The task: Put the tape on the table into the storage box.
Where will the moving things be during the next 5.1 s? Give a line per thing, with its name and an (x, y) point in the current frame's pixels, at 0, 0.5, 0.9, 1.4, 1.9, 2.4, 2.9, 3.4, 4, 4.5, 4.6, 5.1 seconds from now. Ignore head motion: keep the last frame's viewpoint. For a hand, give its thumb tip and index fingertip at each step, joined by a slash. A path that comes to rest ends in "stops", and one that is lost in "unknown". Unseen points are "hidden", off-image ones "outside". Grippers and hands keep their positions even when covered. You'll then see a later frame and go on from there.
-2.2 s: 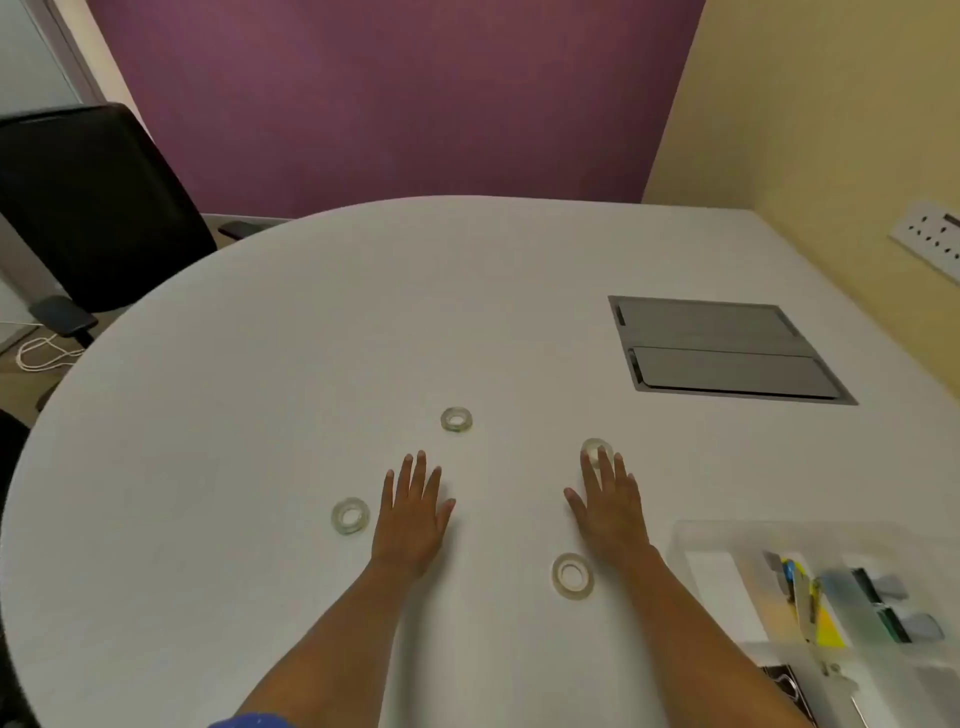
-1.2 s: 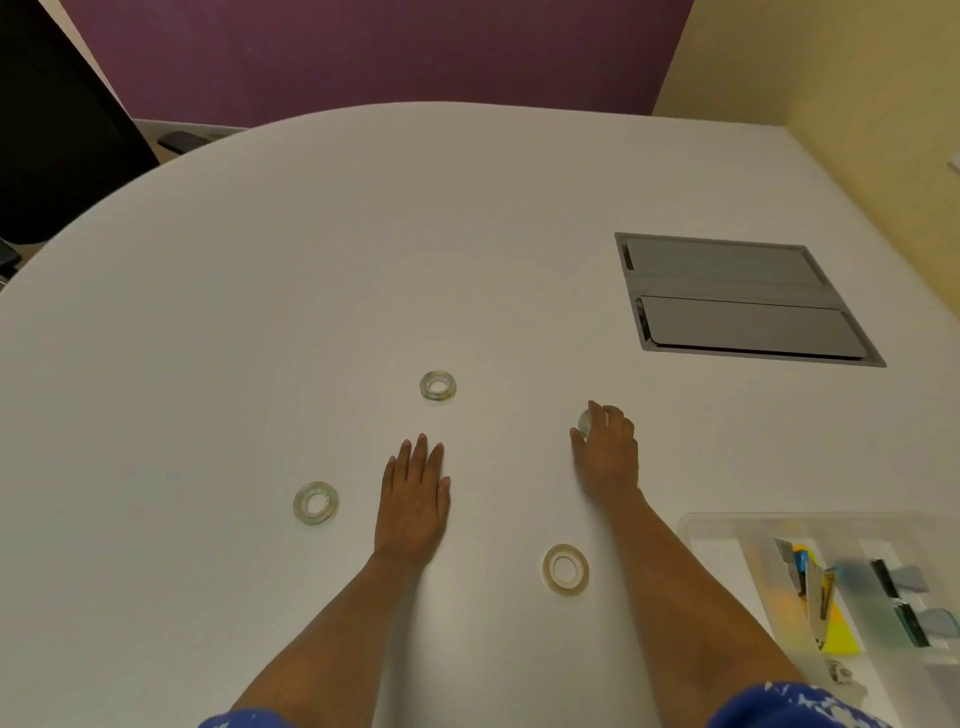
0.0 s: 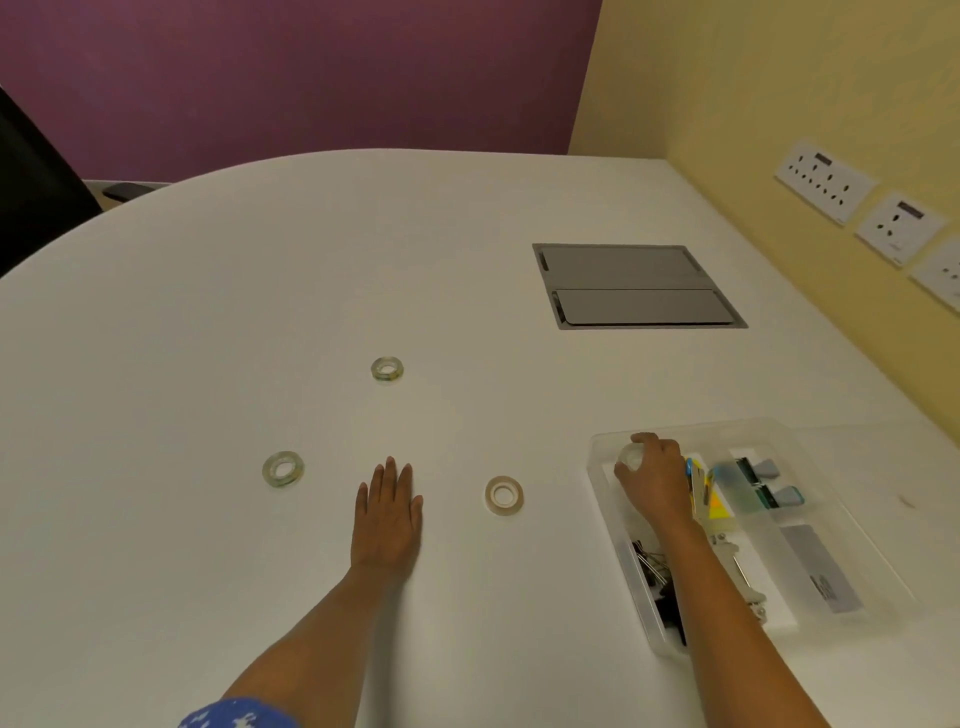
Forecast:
beige tape roll: (504, 494) (504, 494) (504, 494) (504, 494) (504, 494) (503, 489) (594, 428) (629, 468) stops
left hand: (413, 493)/(401, 459) (411, 493)/(402, 459) (412, 493)/(402, 459) (412, 493)/(402, 458) (412, 494)/(402, 459) (412, 493)/(402, 459) (412, 492)/(402, 459) (412, 492)/(402, 459) (411, 492)/(401, 459) (411, 494)/(401, 458) (409, 490)/(398, 456) (404, 451)/(392, 419)
right hand: (622, 466)/(636, 439) (620, 486)/(628, 454) (632, 486)/(627, 461) (630, 472)/(624, 452) (505, 466)/(514, 442) (493, 495)/(493, 467) (582, 437)/(591, 405) (618, 481)/(630, 449) (616, 486)/(628, 456) (568, 424)/(575, 403) (543, 416)/(548, 395) (466, 406)/(467, 388)

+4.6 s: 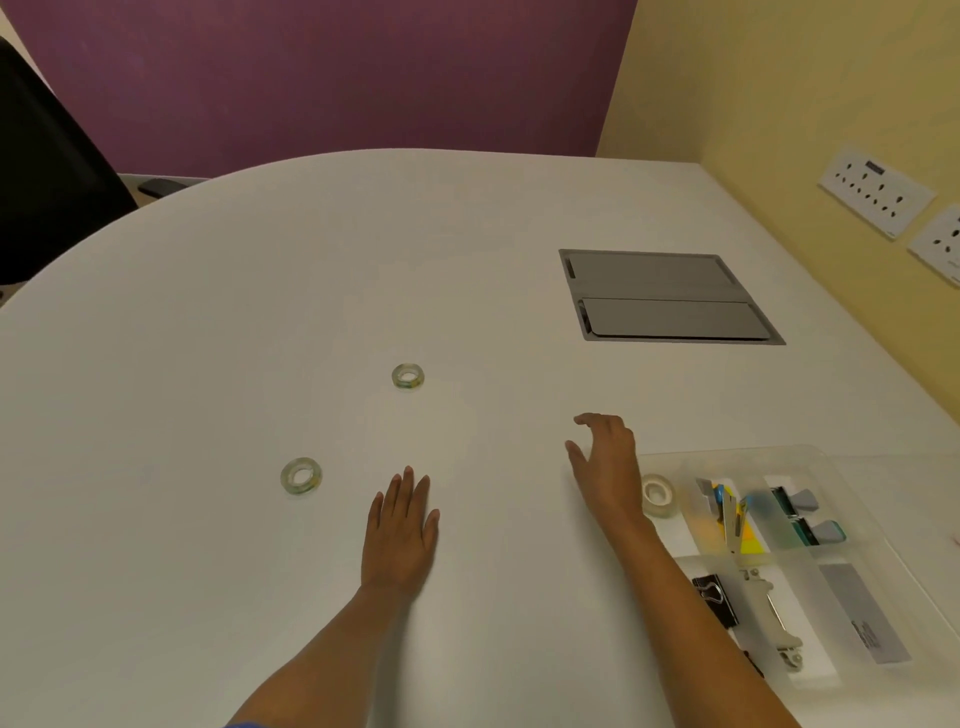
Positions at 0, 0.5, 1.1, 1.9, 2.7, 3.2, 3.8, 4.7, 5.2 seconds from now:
clear tape roll: (408, 375) (408, 375) (408, 375) (473, 398) (641, 487) (671, 520) (670, 525) (669, 533) (669, 533)
left hand: (429, 509)/(419, 471) (425, 467)/(414, 432) (414, 422)/(397, 393) (410, 458)/(396, 423) (416, 512)/(401, 475) stops
right hand: (573, 441)/(579, 418) (491, 424)/(493, 404) (409, 388)/(422, 354) (471, 412)/(478, 377) (633, 508)/(649, 468) (676, 536)/(683, 502) (643, 485)/(641, 456) (307, 477)/(305, 442) (295, 475)/(281, 457)

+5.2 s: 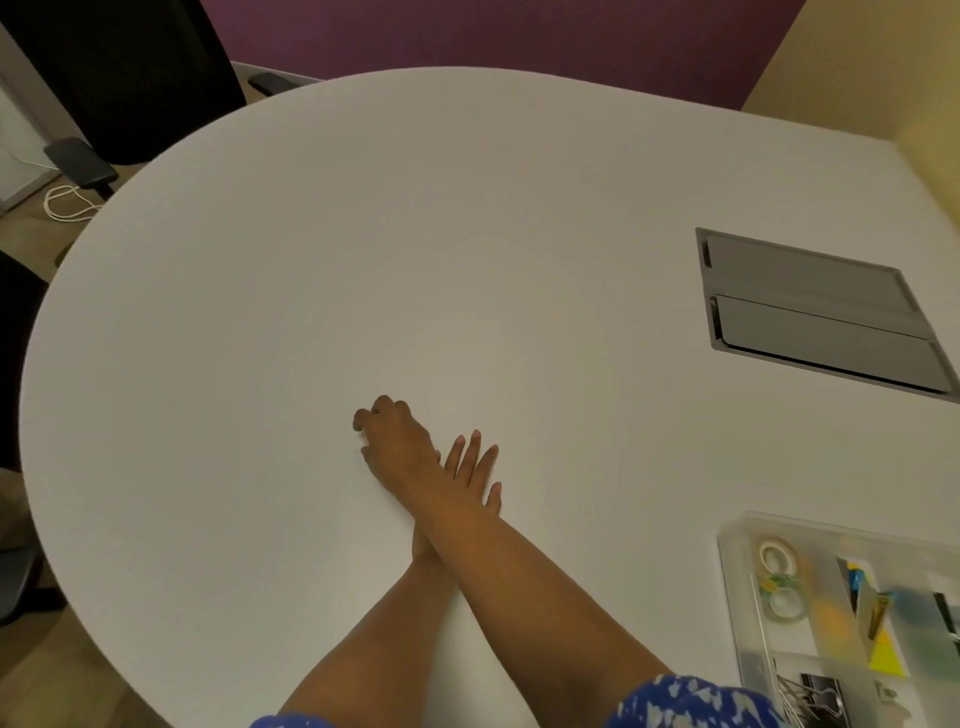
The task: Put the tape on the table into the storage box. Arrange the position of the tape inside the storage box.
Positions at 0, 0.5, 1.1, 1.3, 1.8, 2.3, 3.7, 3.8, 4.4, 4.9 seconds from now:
clear tape roll: (372, 432) (530, 420) (758, 525) (779, 558) (767, 559) (766, 559) hidden hidden hidden hidden
right hand: (376, 438)/(363, 414) (526, 433)/(529, 400) (744, 534)/(764, 498) (762, 570)/(782, 531) (757, 581)/(771, 536) (762, 578)/(764, 543) (849, 583)/(830, 554) (835, 582)/(819, 554) (783, 583)/(777, 555) (823, 593)/(794, 563)

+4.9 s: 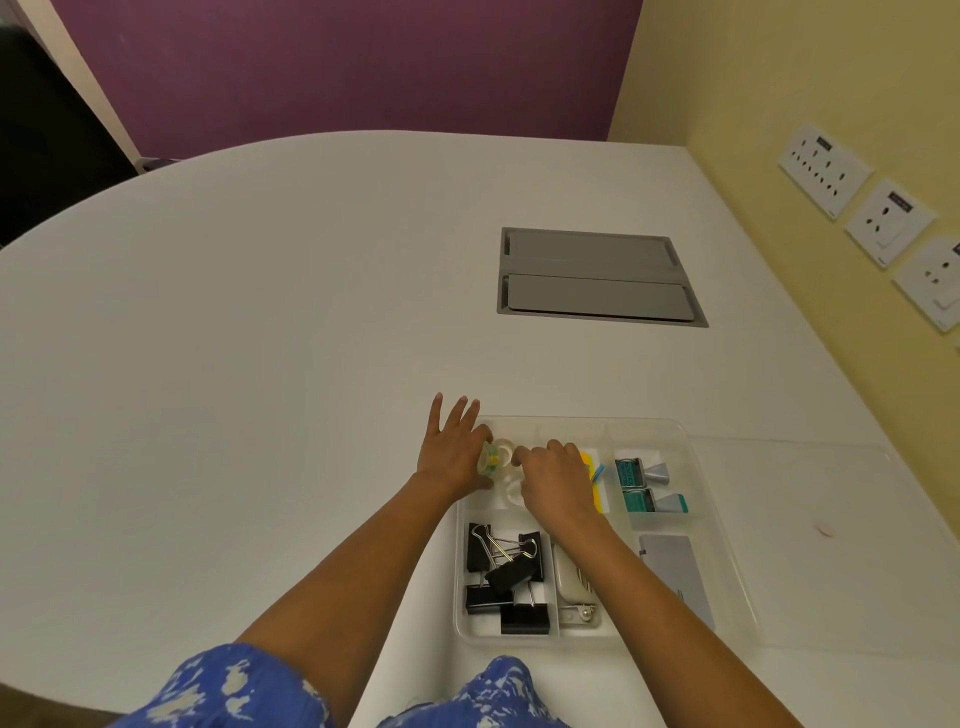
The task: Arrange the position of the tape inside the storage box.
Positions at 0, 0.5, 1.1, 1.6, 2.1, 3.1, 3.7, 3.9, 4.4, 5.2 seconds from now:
left hand: (498, 477)/(488, 432) (500, 497)/(483, 459) (516, 457)/(501, 448) (513, 447)/(498, 453) (502, 456)/(505, 436) (490, 446)/(480, 452) (503, 459)/(499, 435) (506, 466)/(493, 445) (519, 467)/(497, 456) (509, 468)/(494, 453)
right hand: (533, 469)/(520, 453) (534, 463)/(523, 454) (536, 452)/(523, 440) (523, 451)/(516, 434) (518, 455)/(513, 440) (541, 455)/(528, 442) (515, 462)/(513, 449) (525, 467)/(514, 450) (528, 461)/(520, 447) (514, 459)/(516, 430)

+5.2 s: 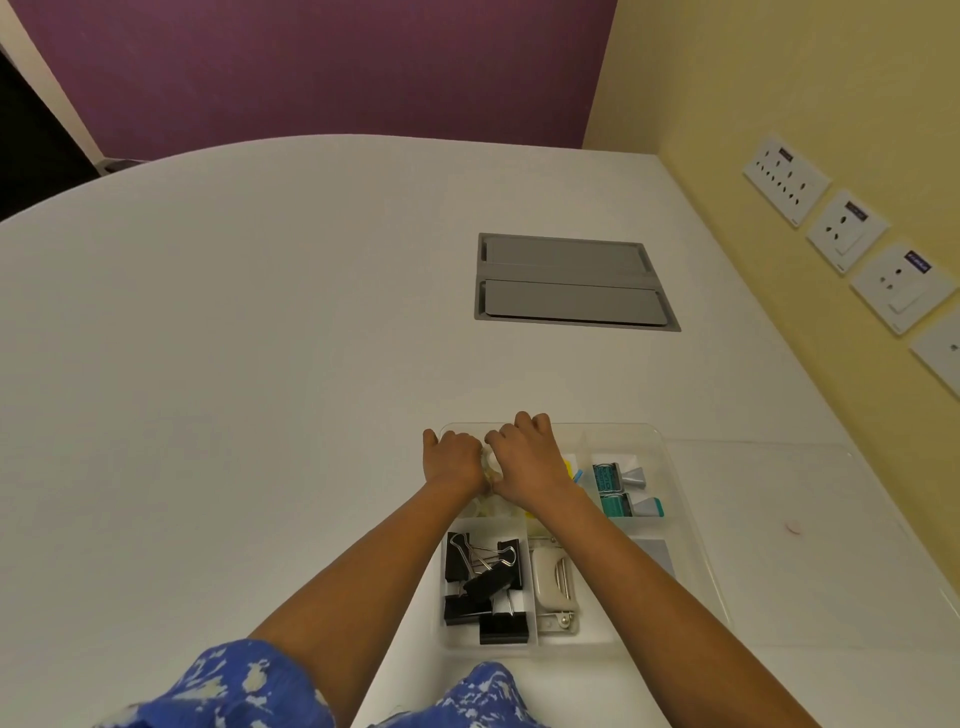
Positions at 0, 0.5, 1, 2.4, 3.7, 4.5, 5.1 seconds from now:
left hand: (488, 476)/(473, 461) (479, 465)/(469, 454) (463, 452)/(466, 446) (468, 459)/(466, 457) (471, 479)/(474, 469) (467, 470)/(468, 461) (470, 459)/(468, 445)
right hand: (492, 467)/(494, 437) (504, 471)/(498, 445) (523, 459)/(501, 444) (508, 464)/(497, 456) (520, 450)/(525, 441) (504, 469)/(494, 460) (508, 455)/(489, 437)

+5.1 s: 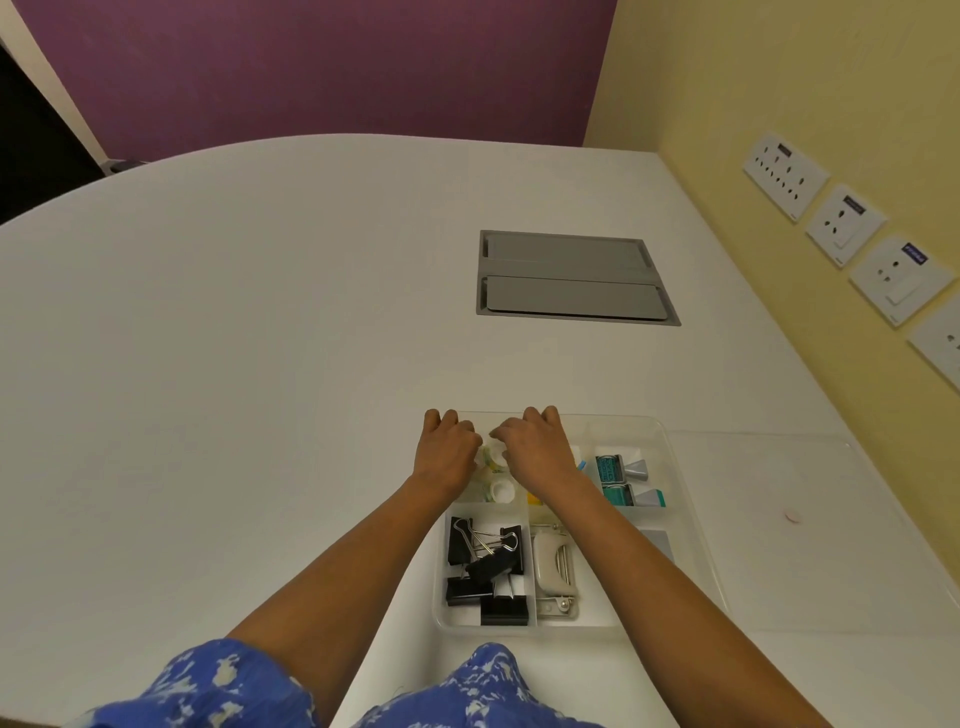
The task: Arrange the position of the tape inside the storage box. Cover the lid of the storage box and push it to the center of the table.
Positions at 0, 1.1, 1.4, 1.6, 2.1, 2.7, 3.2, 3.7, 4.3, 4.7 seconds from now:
clear plastic box lid: (797, 522) (797, 522) (797, 522) (797, 522) (797, 522) (797, 522) (806, 527) (864, 469) (811, 343) (651, 400)
left hand: (473, 450)/(470, 436) (465, 434)/(472, 421) (451, 444)/(458, 428) (453, 456)/(462, 442) (554, 454)/(558, 435) (744, 486)/(708, 462) (745, 482)/(693, 467) (808, 364)/(760, 342) (614, 278)/(655, 289) (514, 375)/(489, 340)
right hand: (510, 445)/(491, 428) (513, 426)/(504, 402) (526, 438)/(524, 405) (535, 456)/(532, 422) (630, 466)/(629, 434) (876, 515)/(895, 491) (893, 524)/(902, 503) (927, 501)/(936, 497) outside/(947, 379) (773, 416)/(784, 389)

